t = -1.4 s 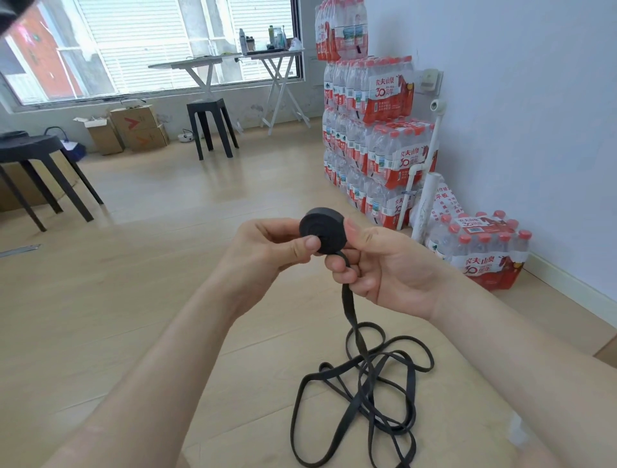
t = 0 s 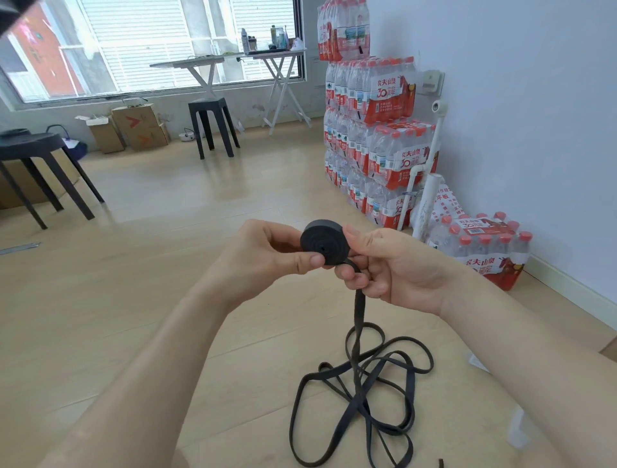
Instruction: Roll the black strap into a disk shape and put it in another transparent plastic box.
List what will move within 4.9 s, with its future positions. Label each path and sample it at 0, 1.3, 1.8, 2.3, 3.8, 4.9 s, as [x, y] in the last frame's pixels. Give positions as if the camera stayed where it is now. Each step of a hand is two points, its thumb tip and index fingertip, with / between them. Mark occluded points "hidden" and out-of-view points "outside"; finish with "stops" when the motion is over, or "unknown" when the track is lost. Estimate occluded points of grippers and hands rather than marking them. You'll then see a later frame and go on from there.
black strap: [325, 242] [325, 250] [322, 255] [322, 261] [318, 238] [328, 225]
left hand: [325, 263]/[324, 250] [320, 262]/[323, 251] [305, 264]/[314, 255] [308, 263]/[313, 256] [316, 251]/[315, 242] [315, 238]/[325, 233]
right hand: [339, 230]/[317, 263] [335, 235]/[320, 274] [345, 228]/[336, 290] [328, 244]/[330, 289] [338, 228]/[315, 271] [349, 219]/[313, 245]

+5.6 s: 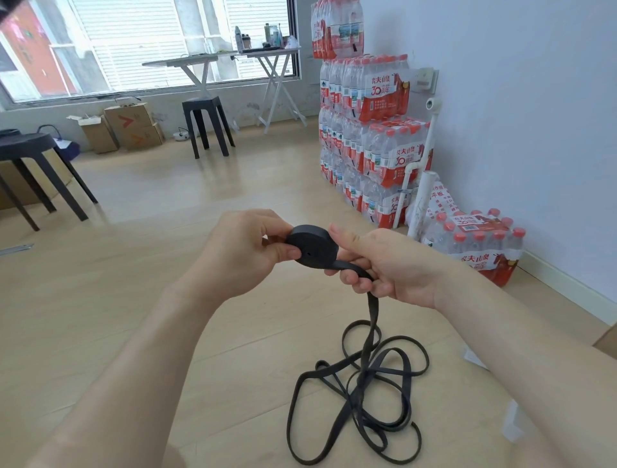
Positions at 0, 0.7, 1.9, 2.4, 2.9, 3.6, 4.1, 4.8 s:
black strap: [312, 247] [320, 222] [320, 237] [335, 213] [333, 264] [326, 233] [322, 248] [324, 218]
left hand: [293, 250]/[302, 243] [316, 237]/[324, 237] [308, 243]/[308, 236] [318, 228]/[321, 220] [317, 257]/[321, 254] [306, 230]/[304, 219] [302, 245]/[304, 238] [309, 228]/[304, 216]
right hand: [327, 226]/[323, 276] [342, 212]/[307, 242] [334, 223]/[314, 264] [357, 215]/[316, 231] [329, 253]/[328, 250] [339, 226]/[336, 223] [321, 228]/[314, 220] [338, 211]/[335, 203]

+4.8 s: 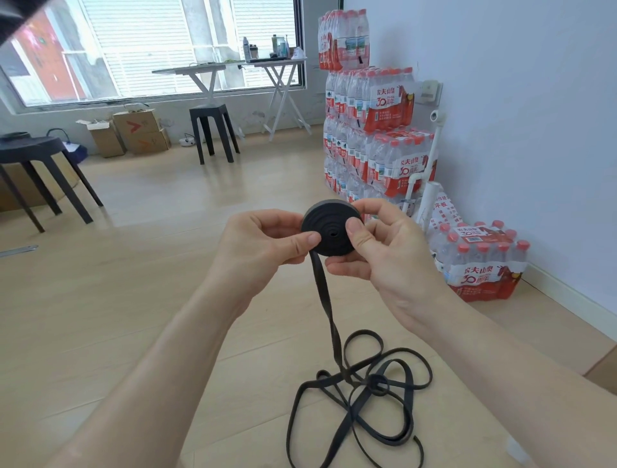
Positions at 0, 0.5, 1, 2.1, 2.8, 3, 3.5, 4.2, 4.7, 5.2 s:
black strap: [332, 228] [326, 275] [328, 259] [328, 279] [335, 250] [334, 240] [326, 279] [336, 259] [339, 237] [328, 255]
left hand: [317, 237]/[312, 226] [313, 265]/[321, 261] [315, 258]/[309, 245] [315, 269]/[327, 255] [318, 245]/[305, 239] [318, 242]/[303, 234] [310, 267]/[309, 255] [316, 251]/[310, 245] [316, 235]/[310, 224] [303, 245]/[324, 230]
right hand: [346, 222]/[342, 214] [325, 264]/[325, 259] [337, 249]/[337, 247] [326, 266]/[327, 259] [345, 243]/[348, 238] [347, 237]/[347, 233] [334, 257]/[335, 245] [345, 248]/[345, 241] [353, 230]/[351, 227] [341, 247]/[340, 239]

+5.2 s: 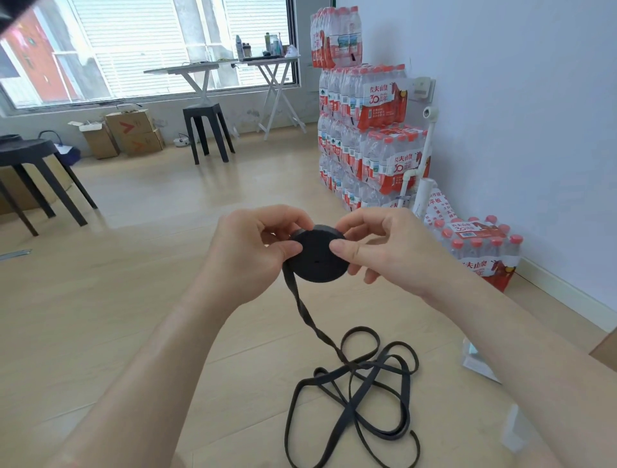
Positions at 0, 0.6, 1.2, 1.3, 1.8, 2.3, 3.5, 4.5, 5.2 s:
black strap: [318, 254] [331, 237] [323, 240] [325, 260] [329, 255] [331, 239] [327, 260] [328, 286] [337, 251]
left hand: [294, 244]/[313, 229] [307, 237]/[297, 230] [302, 238]/[318, 217] [307, 253]/[332, 233] [319, 240]/[314, 233] [309, 238]/[301, 227] [302, 254]/[301, 242] [315, 279]/[328, 262] [313, 236]/[309, 235]
right hand: [331, 246]/[330, 237] [343, 227]/[341, 222] [342, 232]/[335, 230] [335, 245]/[331, 231] [342, 243]/[342, 237] [351, 229]/[346, 225] [337, 246]/[342, 246] [330, 263]/[327, 256] [356, 236]/[351, 234]

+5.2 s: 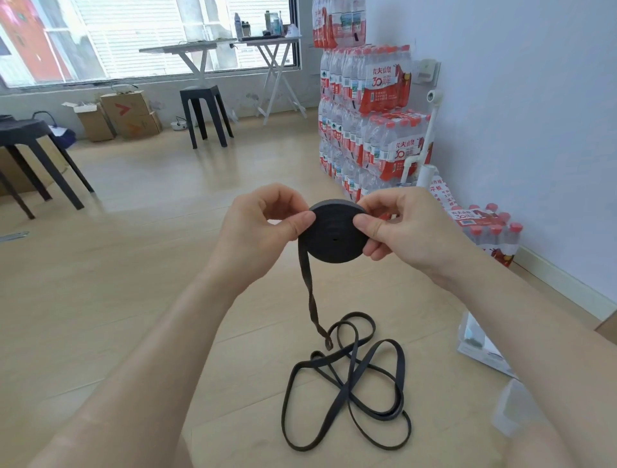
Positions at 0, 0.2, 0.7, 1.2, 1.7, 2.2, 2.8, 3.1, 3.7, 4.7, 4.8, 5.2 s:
black strap: [335, 232] [334, 226] [327, 226] [333, 214] [321, 244] [325, 260] [334, 239] [334, 234] [331, 210] [332, 199] [336, 193] [333, 213]
left hand: [311, 217]/[306, 215] [312, 206]/[304, 209] [307, 203]/[299, 202] [308, 206]/[296, 205] [299, 241]/[297, 224] [315, 249]/[323, 232] [321, 235]/[317, 218] [316, 227]/[312, 218] [302, 204]/[293, 202] [294, 192]/[297, 182] [297, 191]/[303, 188] [300, 214]/[313, 207]
right hand: [355, 217]/[350, 215] [356, 213]/[351, 211] [343, 213]/[343, 209] [349, 208]/[344, 198] [338, 235]/[333, 225] [327, 246]/[316, 233] [342, 232]/[340, 228] [345, 225]/[341, 218] [355, 204]/[352, 199] [346, 194]/[342, 184] [350, 191]/[347, 182] [369, 198]/[337, 200]

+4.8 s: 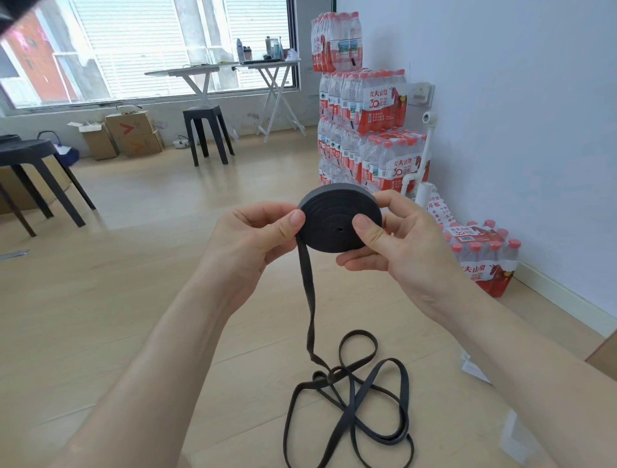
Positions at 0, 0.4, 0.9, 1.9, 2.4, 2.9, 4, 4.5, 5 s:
black strap: [339, 218] [337, 237] [339, 289] [341, 271] [341, 268] [358, 233] [329, 281] [344, 243] [334, 282]
left hand: [302, 217]/[308, 214] [305, 238]/[317, 232] [307, 270]/[319, 274] [320, 258]/[313, 250] [323, 246]/[317, 237] [328, 235]/[318, 226] [314, 251]/[327, 237] [319, 243]/[317, 220] [306, 257]/[330, 237]
right hand: [353, 217]/[350, 208] [372, 223]/[340, 224] [336, 283]/[332, 262] [343, 258]/[328, 222] [348, 247]/[333, 228] [376, 210]/[374, 188] [337, 261]/[328, 234] [361, 227]/[363, 204] [347, 250]/[364, 254]

